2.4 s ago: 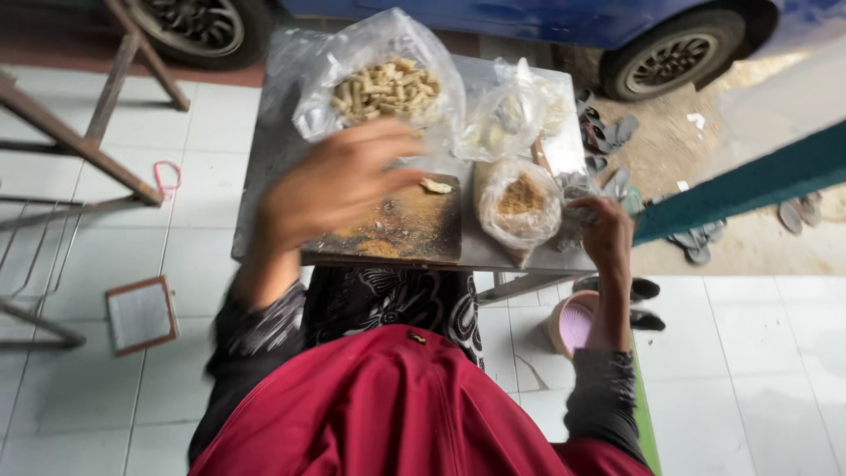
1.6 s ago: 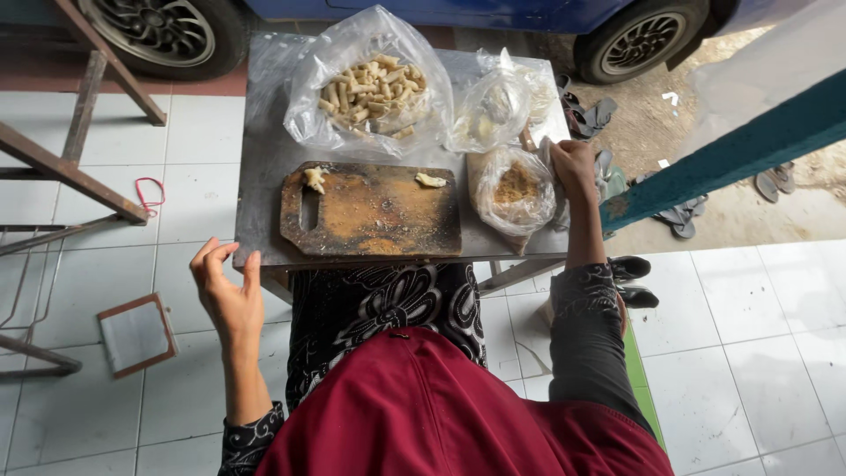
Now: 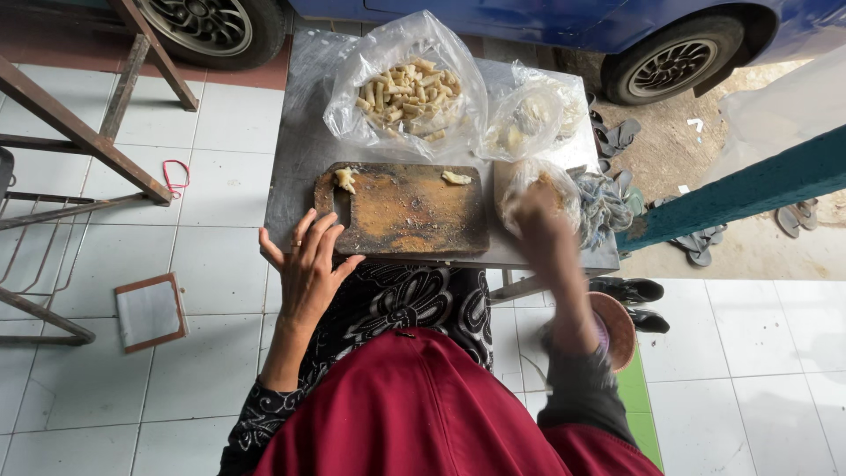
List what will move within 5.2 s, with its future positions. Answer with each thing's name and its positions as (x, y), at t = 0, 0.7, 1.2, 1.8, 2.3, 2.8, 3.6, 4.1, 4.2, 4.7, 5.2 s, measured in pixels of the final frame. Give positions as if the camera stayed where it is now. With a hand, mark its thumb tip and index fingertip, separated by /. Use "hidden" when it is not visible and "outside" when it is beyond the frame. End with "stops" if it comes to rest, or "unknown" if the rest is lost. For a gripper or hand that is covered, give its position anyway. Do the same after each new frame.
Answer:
knife with wooden handle: hidden (421, 261) (425, 231) (421, 240) (615, 159) (605, 156) (591, 153) (571, 142) (574, 161) stops
left hand: (362, 259)/(339, 228) (362, 255)/(339, 237) (362, 255)/(340, 237) (362, 253)/(338, 236) (354, 261)/(323, 234) (358, 199)/(347, 183) (478, 114)/(483, 99) (461, 126)/(462, 127) (455, 132)/(452, 124) (459, 134)/(454, 115) (463, 137)/(458, 115)
right hand: (499, 226)/(517, 213) (470, 292)/(480, 298) (465, 266)/(478, 273) (465, 270)/(477, 274) (596, 212)/(609, 211) (581, 195)/(595, 191) (578, 191)/(595, 174) (553, 161)/(563, 153) (560, 158)/(569, 149) (461, 150)/(484, 132) (516, 118)/(515, 124)

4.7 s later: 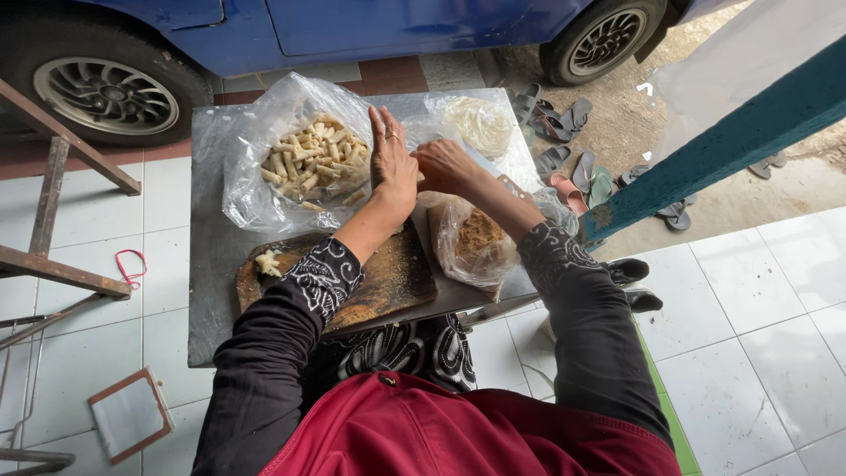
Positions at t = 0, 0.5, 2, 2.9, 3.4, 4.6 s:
stack of pale yellow pastry wrappers: hidden (437, 158) (308, 297) (259, 327) (236, 334) (236, 334)
left hand: (395, 173)/(386, 154) (399, 175)/(390, 155) (320, 280)/(342, 272) (310, 292)/(280, 272) (339, 283)/(339, 277) (404, 319)/(344, 283)
right hand: (401, 188)/(419, 165) (444, 148)/(446, 153) (356, 301)/(347, 287) (363, 272)/(358, 270) (362, 283)/(355, 266) (327, 256)/(293, 255)

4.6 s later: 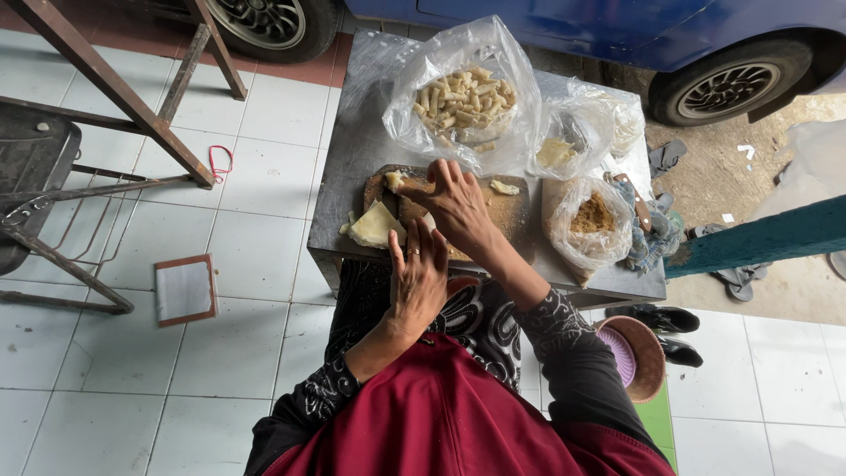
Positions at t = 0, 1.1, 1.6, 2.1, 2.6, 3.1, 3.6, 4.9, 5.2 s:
left hand: (476, 279)/(433, 228) (474, 281)/(434, 231) (475, 285)/(438, 228) (477, 285)/(440, 238) (471, 283)/(435, 226) (466, 284)/(431, 230) (463, 283)/(429, 231) (457, 274)/(423, 236) (449, 262)/(424, 241)
right hand: (427, 197)/(399, 186) (468, 227)/(447, 207) (424, 205)/(415, 200) (397, 199)/(406, 200) (434, 200)/(435, 192) (436, 212)/(434, 201) (435, 208)/(439, 201) (524, 223)/(522, 202) (572, 209)/(576, 197)

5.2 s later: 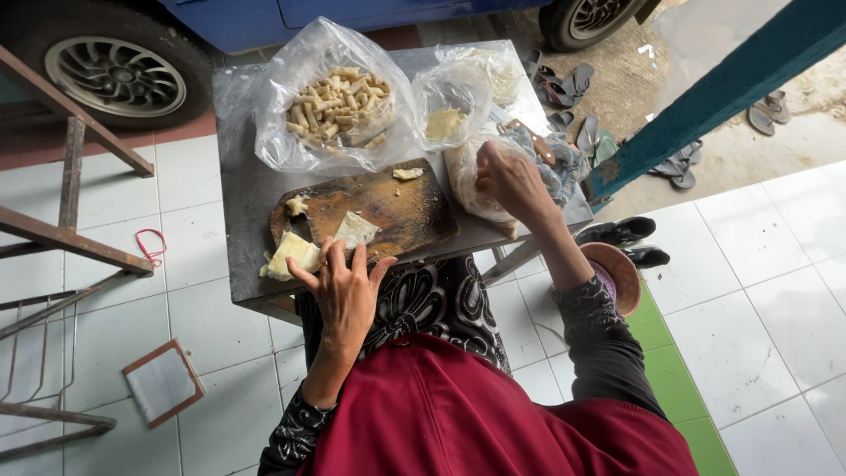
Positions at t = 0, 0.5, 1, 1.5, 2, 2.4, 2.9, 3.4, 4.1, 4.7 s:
left hand: (393, 261)/(363, 250) (334, 246)/(320, 249) (349, 244)/(335, 245) (350, 243)/(343, 246) (346, 238)/(349, 230) (356, 229)/(358, 222) (359, 232)/(357, 227) (360, 227)/(354, 234) (362, 231)/(353, 234) (363, 228)/(360, 228)
right hand: (488, 167)/(487, 155) (504, 163)/(505, 149) (371, 222)/(382, 202) (390, 217)/(392, 208) (389, 224)/(392, 205) (384, 226)/(388, 209) (380, 231)/(381, 217) (376, 241)/(377, 224) (378, 236)/(373, 227) (373, 229)/(375, 215)

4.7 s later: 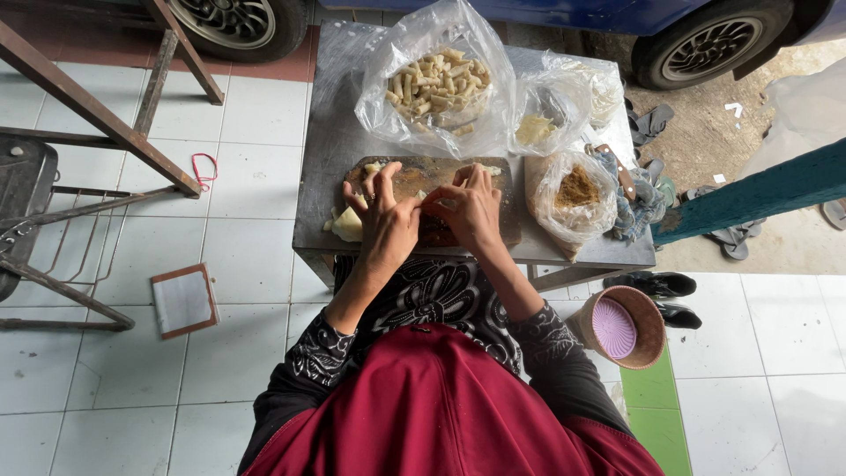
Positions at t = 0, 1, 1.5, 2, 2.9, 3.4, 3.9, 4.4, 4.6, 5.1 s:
single thin pastry wrapper: (423, 198) (424, 200) (422, 202) (423, 201) (421, 206) (419, 201) (417, 195) (423, 202) (424, 203) (409, 189)
left hand: (418, 210)/(415, 208) (424, 211)/(422, 210) (416, 211)/(416, 210) (423, 208)/(415, 207) (409, 205)/(407, 205) (409, 205)/(410, 207) (400, 178)/(399, 178) (426, 210)/(419, 202) (425, 212)/(419, 203) (407, 213)/(396, 195)
right hand: (426, 213)/(431, 200) (436, 215)/(438, 205) (426, 212)/(433, 197) (429, 216)/(431, 206) (428, 212)/(431, 201) (427, 201)/(430, 190) (425, 199)/(428, 188) (438, 205)/(431, 204) (441, 199)/(427, 203) (428, 194)/(428, 176)

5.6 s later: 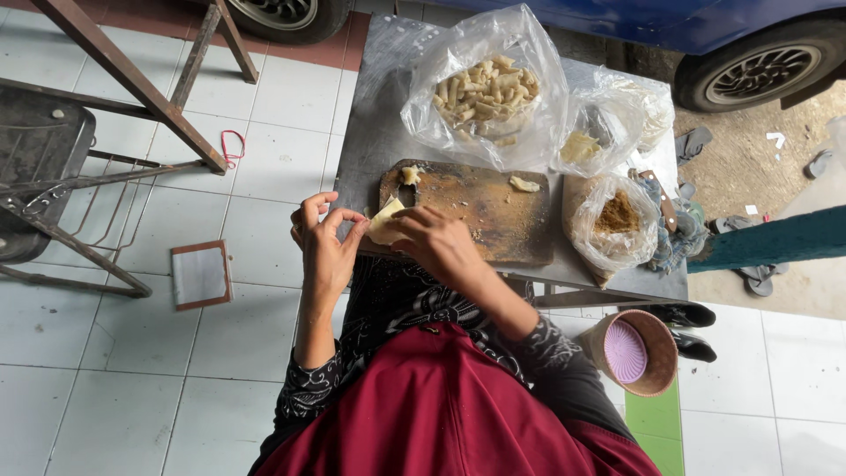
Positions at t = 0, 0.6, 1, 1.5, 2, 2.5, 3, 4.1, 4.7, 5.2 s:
stack of pale yellow pastry wrappers: (385, 223) (394, 224) (394, 225) (398, 226) (402, 226) (403, 226) (385, 219) stops
single thin pastry wrapper: hidden (402, 202) (396, 210) (458, 224) (449, 235) (489, 174) (453, 215) (457, 227) (452, 221) (444, 221)
left hand: (369, 225)/(361, 225) (382, 229)/(372, 206) (384, 221)/(380, 200) (371, 226)/(381, 222) (385, 214)/(390, 205) (393, 210)/(396, 198) (432, 237)/(435, 225) (459, 254)/(439, 238) (455, 247)/(436, 239) (452, 249)/(436, 230)
right hand: (395, 241)/(393, 224) (420, 204)/(414, 205) (413, 213)/(409, 207) (472, 221)/(471, 221) (456, 226)/(454, 221) (493, 196)/(497, 190) (465, 252)/(448, 237) (473, 216)/(444, 209) (487, 202)/(462, 208) (460, 183)/(430, 178)

